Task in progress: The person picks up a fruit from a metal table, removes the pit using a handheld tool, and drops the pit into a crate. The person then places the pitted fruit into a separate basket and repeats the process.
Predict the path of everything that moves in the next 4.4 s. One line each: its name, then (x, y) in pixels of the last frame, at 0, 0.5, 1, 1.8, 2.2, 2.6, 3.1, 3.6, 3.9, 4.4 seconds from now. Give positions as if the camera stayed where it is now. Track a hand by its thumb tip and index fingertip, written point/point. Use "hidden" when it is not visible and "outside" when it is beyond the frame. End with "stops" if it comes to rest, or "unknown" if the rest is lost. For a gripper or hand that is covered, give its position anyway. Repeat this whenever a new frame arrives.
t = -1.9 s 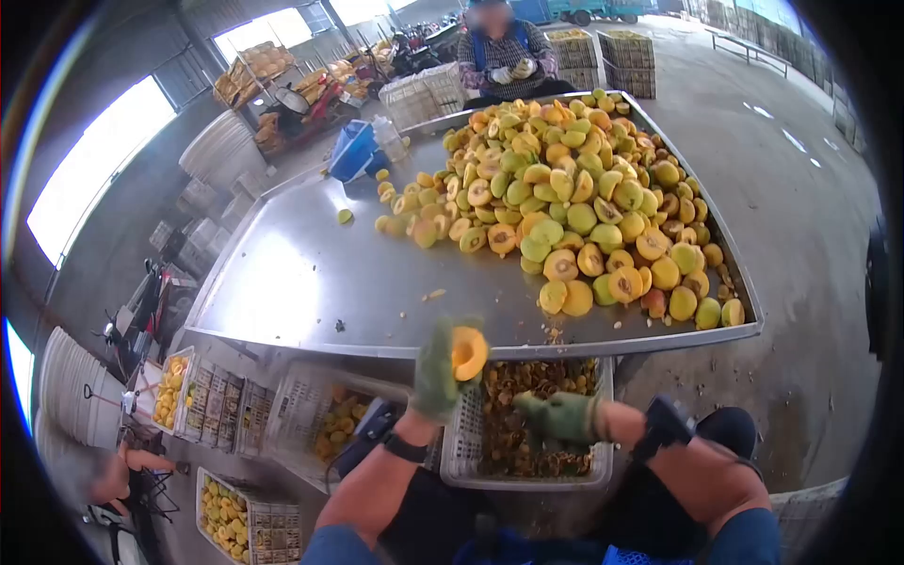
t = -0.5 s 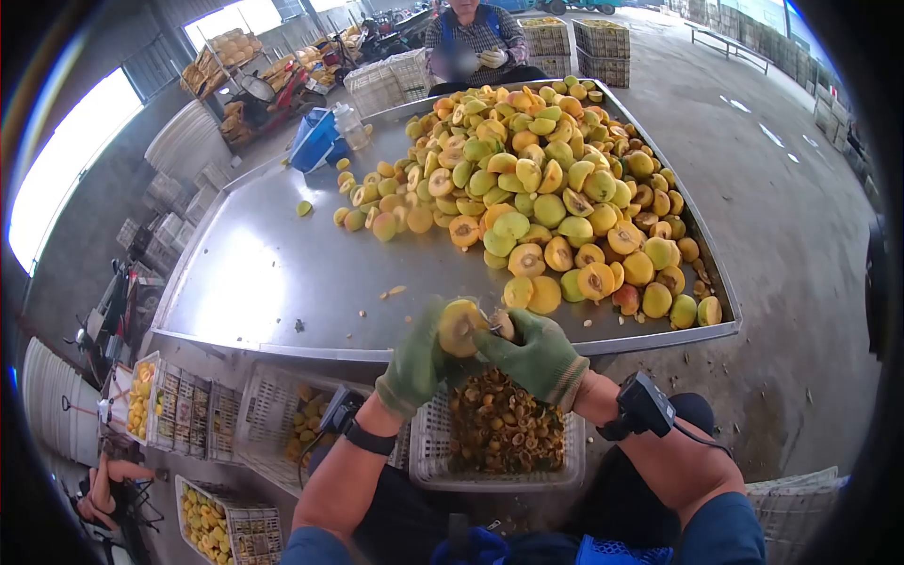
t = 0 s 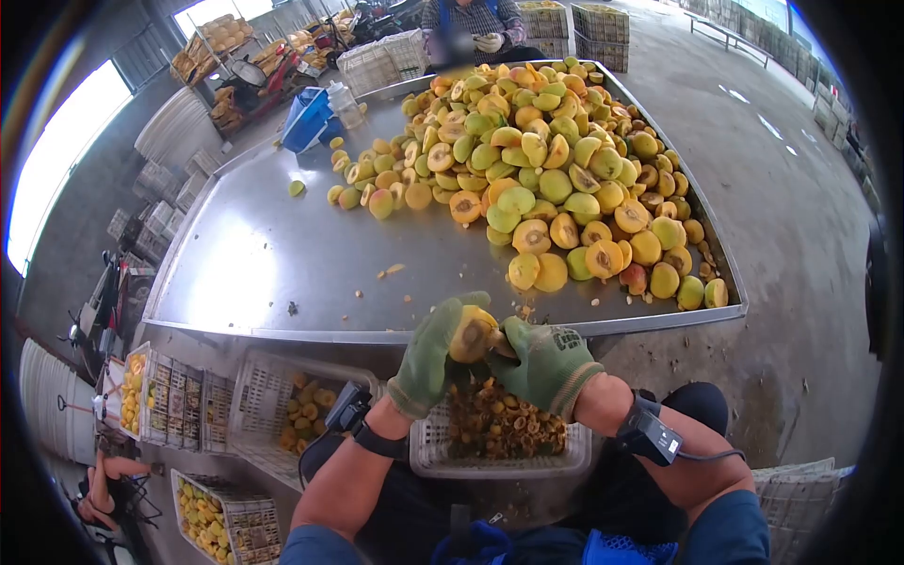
metal pitting tool: (499, 342) (501, 346) (497, 357) (503, 355) (506, 354) (507, 361) (507, 363) (510, 372) (522, 370) (523, 373)
yellow-green peach half: (472, 333) (492, 334) (487, 336) (491, 340) (488, 335) (490, 343) (489, 348) (497, 357) (505, 353) (512, 354)
left hand: (450, 308)/(481, 307) (474, 317)/(491, 309) (472, 322)/(481, 309) (489, 327)/(497, 309) (484, 331)/(494, 307) (495, 333)/(502, 317) (496, 338)/(505, 319) (504, 347)/(512, 330) (508, 341)/(511, 319) (503, 345)/(514, 318)
right hand: (494, 354)/(511, 345) (497, 367)/(510, 351) (486, 375)/(487, 369) (498, 383)/(495, 386) (494, 384)/(497, 388) (495, 389)/(496, 391) (494, 395)/(491, 399) (497, 402)/(497, 406) (512, 401)/(508, 416) (516, 398)/(518, 422)

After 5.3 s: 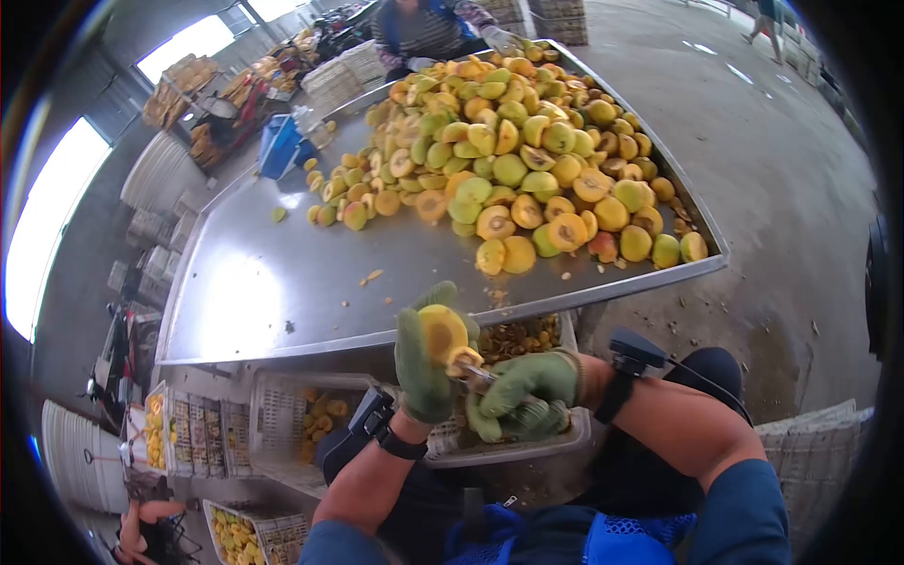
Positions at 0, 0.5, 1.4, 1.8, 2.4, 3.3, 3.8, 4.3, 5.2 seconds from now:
metal pitting tool: (476, 373) (482, 402) (521, 305) (501, 311) (462, 344) (465, 345) (468, 347) (466, 359) (580, 228)
yellow-green peach half: (442, 335) (359, 361) hidden hidden hidden hidden hidden hidden hidden
yellow peach half: (490, 256) (490, 256) (460, 283) (472, 322) (433, 335) (451, 331) (458, 328) (418, 337) hidden
left hand: (400, 315)/(441, 292) (347, 343)/(360, 339) (439, 261)/(465, 247) (451, 304)/(474, 282) (397, 323)/(426, 298) (429, 317)/(443, 304) (439, 332)/(447, 306) (380, 318)/(414, 302) (536, 257)/(517, 235)
right hand: (483, 405)/(488, 435) (484, 414)/(515, 409) (524, 331)/(538, 325) (491, 328)/(508, 322) (459, 366)/(470, 353) (463, 370)/(471, 353) (466, 375)/(470, 397) (468, 368)/(481, 414) (577, 242)/(587, 251)

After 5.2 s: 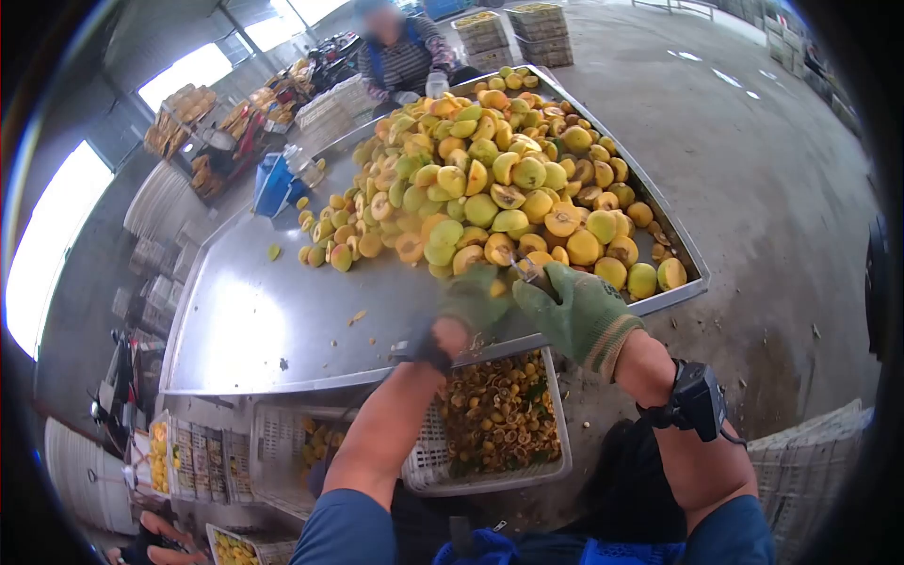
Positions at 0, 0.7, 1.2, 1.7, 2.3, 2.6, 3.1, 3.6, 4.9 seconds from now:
metal pitting tool: (531, 275) (454, 365) (431, 379) (437, 382) (437, 387) (439, 388) (440, 384) (435, 389) (415, 409)
yellow-orange peach half: (499, 287) (440, 360) (413, 367) (417, 370) (418, 371) (423, 375) (422, 369) (420, 366) (412, 379)
left hand: (508, 297)/(490, 275) (440, 367)/(444, 343) (410, 365)/(423, 353) (418, 366)/(421, 350) (422, 366)/(426, 350) (431, 374)/(435, 360) (426, 367)/(432, 353) (418, 359)/(422, 342) (372, 372)/(400, 347)
right hand: (526, 291)/(541, 296) (453, 376)/(466, 363) (435, 395)/(446, 380) (440, 404)/(450, 388) (438, 406)/(438, 393) (445, 410)/(444, 396) (441, 402)/(442, 391) (428, 411)/(433, 421) (406, 436)/(421, 449)

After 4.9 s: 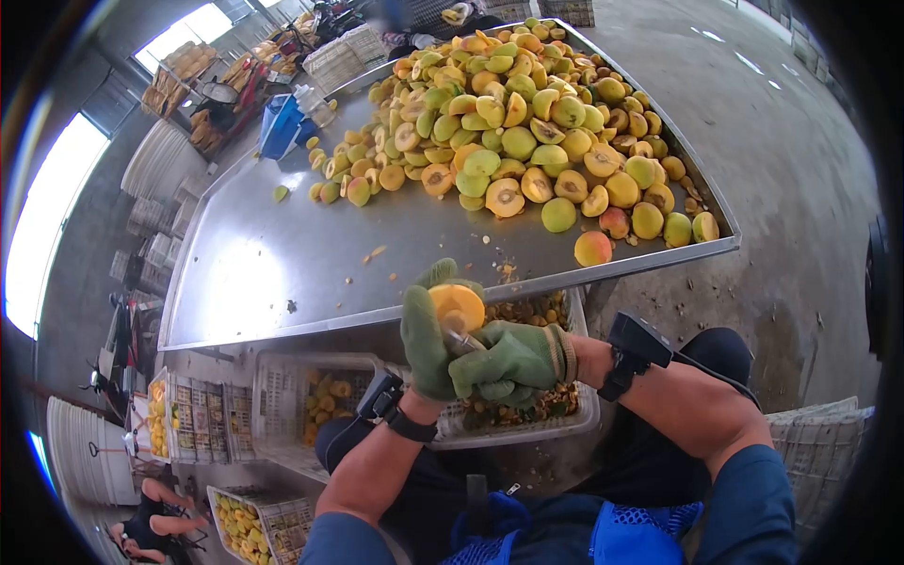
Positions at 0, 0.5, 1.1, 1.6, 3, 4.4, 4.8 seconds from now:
metal pitting tool: (465, 340) (493, 350) (560, 286) (592, 247) (476, 315) (481, 322) (486, 323)
yellow-orange peach half: (456, 308) (391, 330) hidden hidden hidden hidden hidden
yellow-orange peach half: (504, 198) (504, 198) (514, 196) (502, 256) (465, 295) (458, 300) (469, 302)
left hand: (416, 297)/(442, 272) (359, 315)/(388, 305) (516, 209)/(509, 181) (509, 231)/(485, 225) (449, 276)/(459, 270) (446, 299)/(447, 269) (465, 288)/(475, 275)
right hand: (455, 372)/(470, 388) (491, 353)/(521, 383) (546, 295)/(574, 314) (571, 261)/(589, 272) (476, 337)/(476, 326) (470, 351)/(476, 367) (478, 352)/(479, 351)

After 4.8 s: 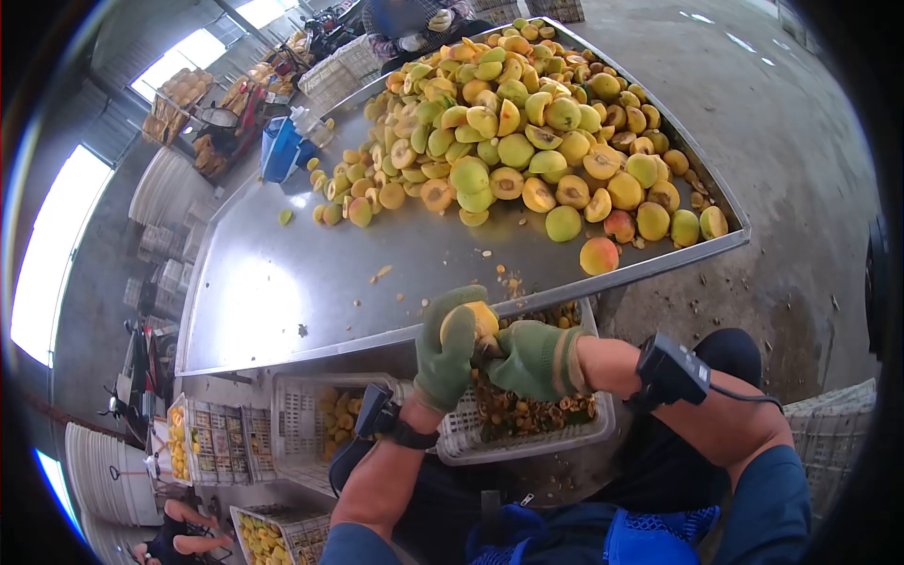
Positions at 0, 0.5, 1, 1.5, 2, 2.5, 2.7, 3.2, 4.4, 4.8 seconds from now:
metal pitting tool: (490, 343) (486, 351) (491, 365) (478, 381) (510, 391) (535, 380) (543, 385) (516, 289) (472, 342) (463, 352)
yellow-orange peach half: (472, 323) (462, 332) (472, 341) (471, 352) (391, 372) hidden hidden hidden hidden hidden
small yellow-green peach half: (473, 216) (473, 216) (473, 216) (473, 216) (473, 216) (473, 216) (478, 201) (481, 296) (454, 331) (448, 334)
left hand: (464, 312)/(475, 296) (463, 330)/(468, 293) (465, 343)/(470, 298) (440, 354)/(457, 303) (346, 358)/(385, 343) (453, 250)/(421, 225) (492, 209)/(453, 189) (508, 322)/(457, 242) (418, 314)/(450, 294) (419, 324)/(443, 308)
right hand: (483, 373)/(485, 372) (484, 392)/(494, 401) (482, 402)/(495, 418) (481, 419)/(498, 441) (513, 399)/(547, 397) (547, 417)/(548, 397) (548, 407)/(558, 392) (507, 307)/(522, 305) (463, 357)/(460, 331) (454, 376)/(462, 380)

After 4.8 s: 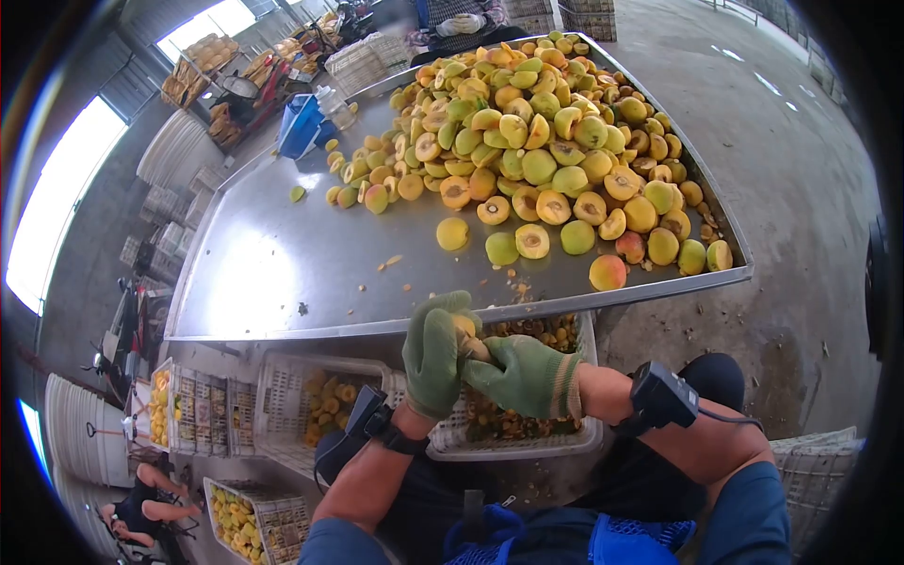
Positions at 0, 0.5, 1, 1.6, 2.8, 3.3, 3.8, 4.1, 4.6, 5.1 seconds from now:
metal pitting tool: (475, 347) (477, 352) (481, 357) (473, 367) (521, 410) (543, 330) (506, 317) (497, 323) (485, 341) (486, 354)
small yellow-green peach half: (462, 329) (467, 335) (471, 342) (473, 349) hidden hidden hidden hidden hidden hidden
yellow peach half: (452, 233) (452, 233) (452, 233) (452, 233) (452, 233) (462, 223) (489, 303) (482, 316) (482, 327) (473, 332)
left hand: (437, 315)/(460, 303) (443, 319)/(461, 310) (450, 323)/(469, 316) (441, 335)/(470, 318) (339, 363)/(321, 355) (465, 211)/(465, 208) (457, 290)/(472, 257) (459, 295)/(478, 273) (452, 300)/(473, 291) (435, 317)/(454, 297)
right hand: (465, 370)/(470, 375) (469, 377)/(473, 385) (471, 379)/(483, 387) (480, 370)/(502, 407) (521, 427)/(542, 411) (542, 346)/(552, 342) (501, 339)/(519, 333) (496, 346)/(509, 332) (482, 363)/(495, 355) (467, 373)/(475, 394)

